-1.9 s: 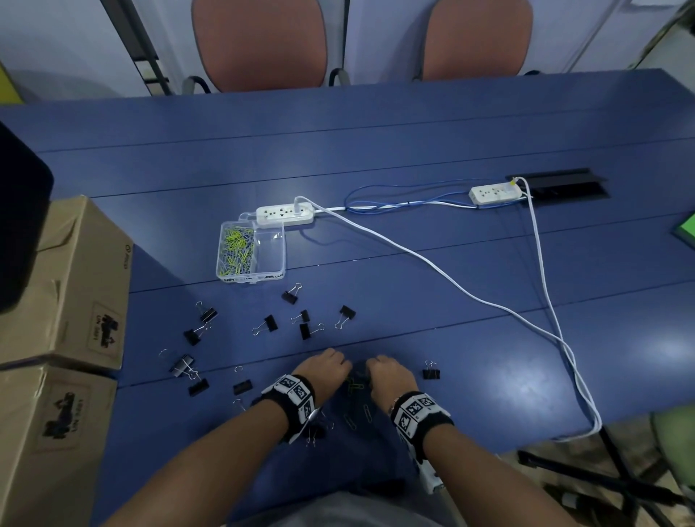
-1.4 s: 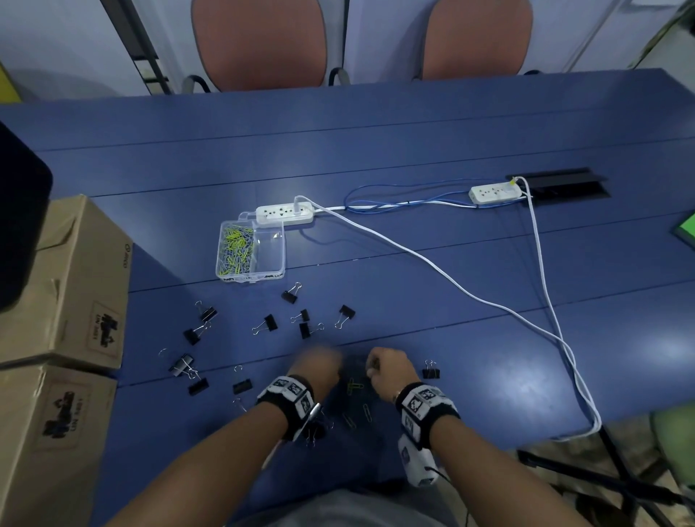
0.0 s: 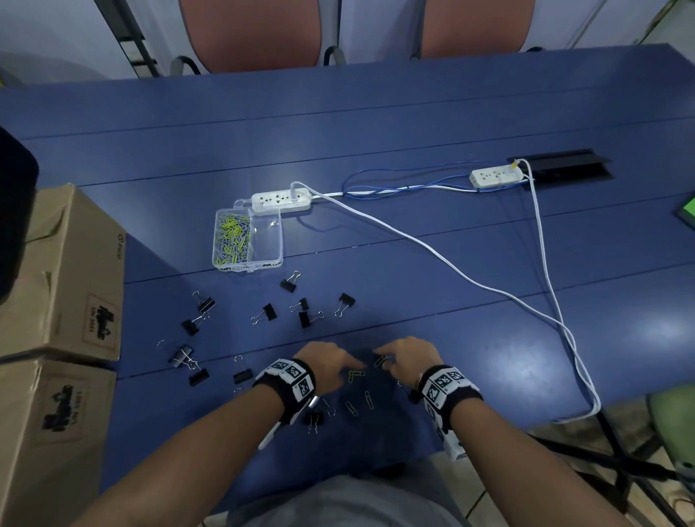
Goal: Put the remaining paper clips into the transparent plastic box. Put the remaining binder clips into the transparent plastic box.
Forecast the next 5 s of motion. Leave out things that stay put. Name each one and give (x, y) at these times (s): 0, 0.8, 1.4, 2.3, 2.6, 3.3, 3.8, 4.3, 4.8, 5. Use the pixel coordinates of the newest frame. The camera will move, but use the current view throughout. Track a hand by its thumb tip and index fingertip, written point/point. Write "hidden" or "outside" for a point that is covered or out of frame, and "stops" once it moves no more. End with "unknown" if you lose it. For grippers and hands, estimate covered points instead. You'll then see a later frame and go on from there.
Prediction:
bunch of paper clips: (354, 375) (340, 376) (338, 365) (334, 345) hidden hidden hidden hidden (233, 277) (216, 264)
bunch of paper clips: (382, 360) (380, 353) (379, 348) (391, 358) hidden hidden hidden (358, 360) (307, 268) (295, 258)
left hand: (339, 372)/(365, 361) (342, 374)/(339, 360) (331, 372)/(334, 364) (345, 334)/(346, 343) (357, 375)/(340, 376) (342, 404)/(339, 401) (343, 378)/(333, 380) (300, 342)/(293, 333) (237, 284)/(239, 271) (223, 252)/(217, 256)
right hand: (388, 358)/(374, 348) (387, 366)/(386, 361) (373, 358)/(364, 355) (381, 338)/(382, 356) (359, 384)/(377, 380) (373, 393)/(372, 390) (368, 402)/(374, 387) (349, 352)/(353, 365) (300, 265)/(296, 266) (287, 251)/(288, 256)

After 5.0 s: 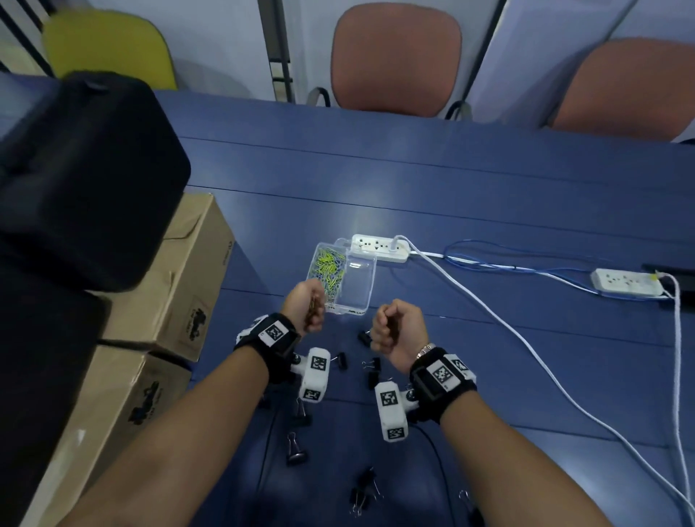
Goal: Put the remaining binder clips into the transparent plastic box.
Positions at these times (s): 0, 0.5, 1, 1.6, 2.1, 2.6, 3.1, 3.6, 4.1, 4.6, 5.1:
bunch of paper clips: (314, 308) (316, 286) (318, 267) hidden hidden hidden hidden hidden hidden hidden hidden
bunch of paper clips: (392, 326) (367, 293) (348, 267) (334, 253) hidden hidden hidden hidden hidden hidden hidden
black binder clip: (283, 330) (283, 330) (283, 330) (283, 330) (283, 330) (283, 330) (288, 335) (294, 340) (364, 278) (387, 258) (354, 267)
black binder clip: (266, 350) (266, 350) (266, 350) (266, 350) (266, 350) (266, 350) (297, 327) (329, 303) (363, 278) (387, 258) hidden
black binder clip: hidden hidden hidden hidden hidden hidden hidden hidden (311, 278) (354, 267) hidden
black binder clip: (259, 404) (259, 404) (259, 404) (259, 404) (259, 404) (259, 404) (281, 366) (301, 329) (322, 293) (359, 273) hidden
left hand: (322, 296)/(316, 299) (325, 253)/(325, 268) (320, 240)/(323, 262) (293, 254)/(306, 269) (275, 276)/(279, 284) (247, 377)/(242, 339) (255, 400)/(259, 353) (264, 372)/(267, 343) (326, 305)/(322, 277) (355, 299)/(368, 282) (322, 293)/(332, 294)
right hand: (384, 316)/(386, 323) (363, 301)/(365, 312) (342, 262)/(337, 263) (331, 245)/(333, 247) (326, 243)/(318, 248) (287, 336)/(279, 317) (270, 345)/(261, 332) (297, 348)/(292, 337) (353, 291)/(353, 278) (372, 261)/(379, 257) (356, 273)/(347, 265)

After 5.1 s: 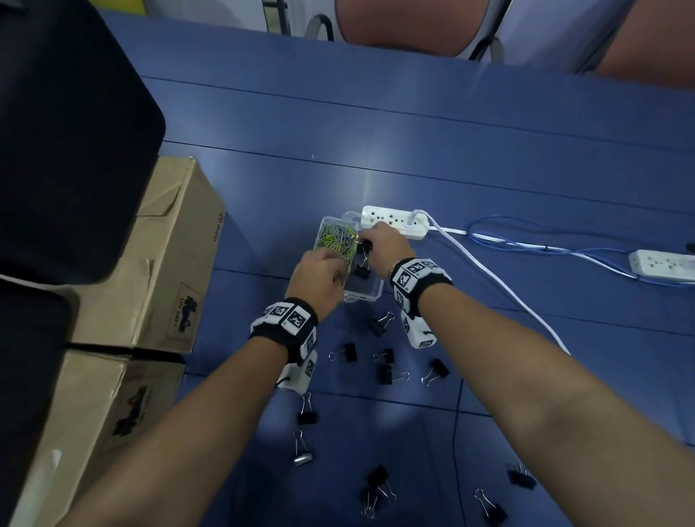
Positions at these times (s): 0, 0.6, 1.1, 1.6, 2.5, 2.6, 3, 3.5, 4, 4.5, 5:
black binder clip: (307, 416) (307, 416) (307, 416) (307, 416) (307, 416) (307, 416) (307, 416) (307, 416) (307, 422) (306, 427) (306, 433)
black binder clip: (302, 457) (302, 457) (302, 457) (302, 457) (302, 457) (302, 457) (302, 457) (302, 457) (302, 457) (304, 454) (305, 438)
black binder clip: (350, 352) (350, 352) hidden hidden (378, 275) (376, 263) (372, 272) hidden hidden hidden hidden
black binder clip: (378, 326) (378, 326) (378, 326) (388, 325) (380, 275) (376, 263) (373, 273) hidden hidden hidden hidden
black binder clip: (388, 355) (388, 355) hidden hidden (403, 365) (404, 356) (410, 261) (374, 249) hidden hidden hidden
black binder clip: (386, 374) (386, 374) hidden hidden (402, 369) (404, 360) (411, 264) (374, 253) hidden hidden hidden
left hand: (331, 281)/(342, 282) (328, 308)/(335, 308) (350, 358)/(361, 331) (372, 337)/(389, 317) (379, 287)/(382, 270) (373, 273)/(376, 259) (368, 290)/(369, 257) (320, 300)/(322, 280) (318, 437)/(331, 387) (297, 483)/(324, 421) (297, 465)/(310, 438)
right hand: (370, 256)/(359, 246) (374, 265)/(366, 252) (375, 390)/(385, 342) (390, 389)/(390, 365) (394, 378)/(395, 374) (391, 369)/(395, 366) (397, 269)/(403, 263) (378, 263)/(372, 249) (435, 368)/(427, 353) (390, 485)/(377, 433) (409, 481)/(387, 472)

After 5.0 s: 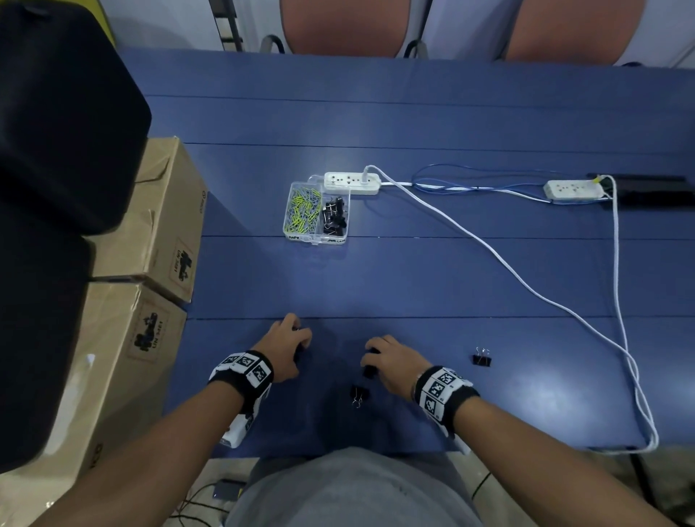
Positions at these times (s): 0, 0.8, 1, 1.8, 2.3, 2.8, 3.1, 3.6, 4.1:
black binder clip: (298, 350) (306, 336) (320, 342) hidden hidden hidden hidden hidden (340, 197)
black binder clip: (298, 353) (306, 338) (320, 344) hidden hidden hidden hidden hidden hidden
black binder clip: (481, 360) (481, 360) (481, 360) (481, 360) (481, 360) (481, 360) (484, 357) (453, 324) (391, 223)
black binder clip: (370, 371) (401, 336) (400, 338) hidden hidden hidden hidden hidden hidden
black binder clip: (358, 393) (358, 393) (358, 393) (358, 393) (368, 373) (374, 363) (373, 352) (352, 265) (340, 202)
black binder clip: (461, 389) (461, 389) (461, 389) (461, 389) (461, 391) hidden hidden hidden (391, 224)
left hand: (292, 372)/(301, 349) (305, 345)/(314, 336) (321, 344)/(330, 344) (376, 403)/(353, 376) (374, 376)/(364, 364) (379, 358)/(370, 356) (375, 347)/(366, 351) (350, 259)/(339, 267) (341, 203)/(338, 206)
right hand: (387, 371)/(369, 369) (412, 344)/(405, 333) (412, 343)/(395, 338) (450, 322)/(470, 344) (459, 400)/(471, 388) (500, 345)/(500, 343) (481, 352)/(489, 358) (445, 325)/(455, 328) (379, 224)/(380, 228)

